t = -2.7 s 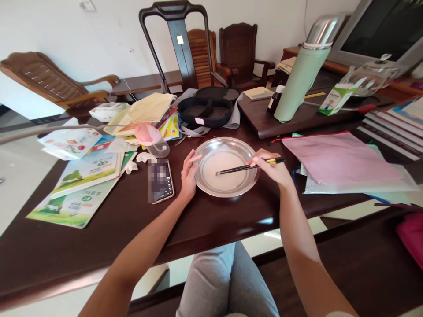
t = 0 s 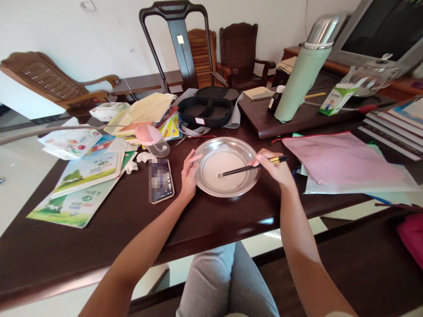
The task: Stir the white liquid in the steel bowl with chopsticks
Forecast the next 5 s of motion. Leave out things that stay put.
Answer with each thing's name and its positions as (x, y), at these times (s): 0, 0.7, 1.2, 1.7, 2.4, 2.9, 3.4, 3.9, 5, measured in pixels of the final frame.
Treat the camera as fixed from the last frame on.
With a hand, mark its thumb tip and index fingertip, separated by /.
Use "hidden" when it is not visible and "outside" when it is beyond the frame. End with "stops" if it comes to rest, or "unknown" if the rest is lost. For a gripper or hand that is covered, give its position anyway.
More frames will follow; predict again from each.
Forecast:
pair of black chopsticks with gold bands: (254, 166) (262, 159) (266, 160) (266, 161) (250, 162) (254, 160) (260, 159) (264, 159) (251, 167)
right hand: (255, 156)/(252, 167) (263, 148)/(259, 162) (269, 145)/(263, 161) (268, 146)/(263, 163) (252, 156)/(249, 164) (256, 152)/(253, 162) (262, 149)/(259, 161) (265, 147)/(261, 161) (253, 157)/(251, 168)

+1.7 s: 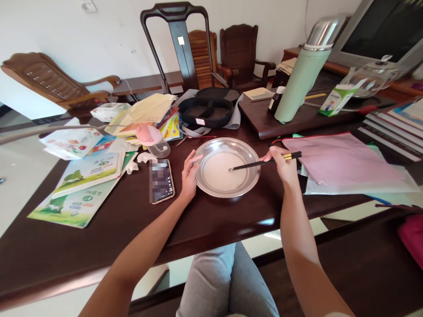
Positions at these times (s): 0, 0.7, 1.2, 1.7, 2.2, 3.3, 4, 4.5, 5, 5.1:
pair of black chopsticks with gold bands: (266, 161) (250, 162) (255, 161) (260, 160) (265, 160) (251, 168) (266, 161) (262, 166) (254, 168) (249, 166)
right hand: (268, 147)/(263, 163) (252, 156)/(249, 164) (256, 153)/(253, 162) (262, 149)/(259, 162) (266, 148)/(261, 162) (253, 157)/(251, 168) (267, 148)/(262, 164) (263, 151)/(260, 166) (255, 156)/(254, 168) (251, 159)/(249, 167)

